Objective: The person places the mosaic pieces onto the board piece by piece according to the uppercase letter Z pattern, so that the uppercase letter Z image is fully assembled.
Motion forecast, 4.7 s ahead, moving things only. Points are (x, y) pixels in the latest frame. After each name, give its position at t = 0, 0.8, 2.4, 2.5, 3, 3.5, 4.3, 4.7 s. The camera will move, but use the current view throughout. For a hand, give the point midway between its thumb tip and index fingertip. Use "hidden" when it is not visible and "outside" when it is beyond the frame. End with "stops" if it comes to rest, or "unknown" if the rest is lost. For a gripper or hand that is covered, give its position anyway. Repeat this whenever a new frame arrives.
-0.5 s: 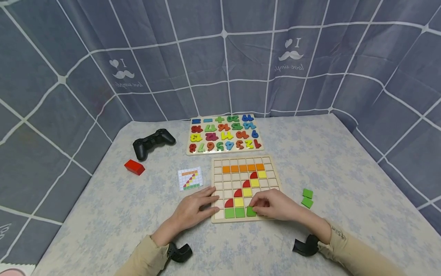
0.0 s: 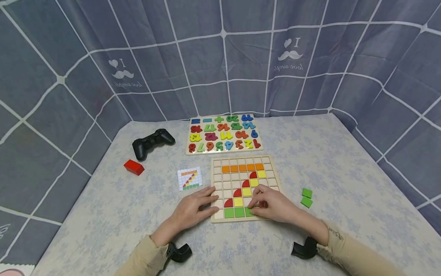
green square mosaic tile: (307, 193) (307, 193) (307, 193) (307, 193) (307, 191) (280, 194) (260, 211) (260, 211)
right hand: (247, 212) (275, 191) (304, 192) (305, 192) (302, 193) (279, 193) (259, 212) (271, 202)

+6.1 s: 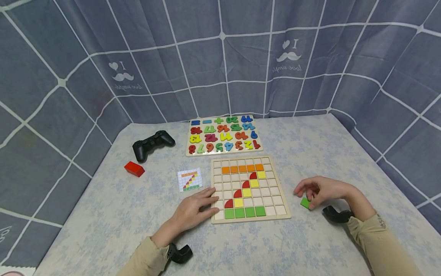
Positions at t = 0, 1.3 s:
green square mosaic tile: (306, 203) (271, 210)
right hand: (300, 201) (268, 210)

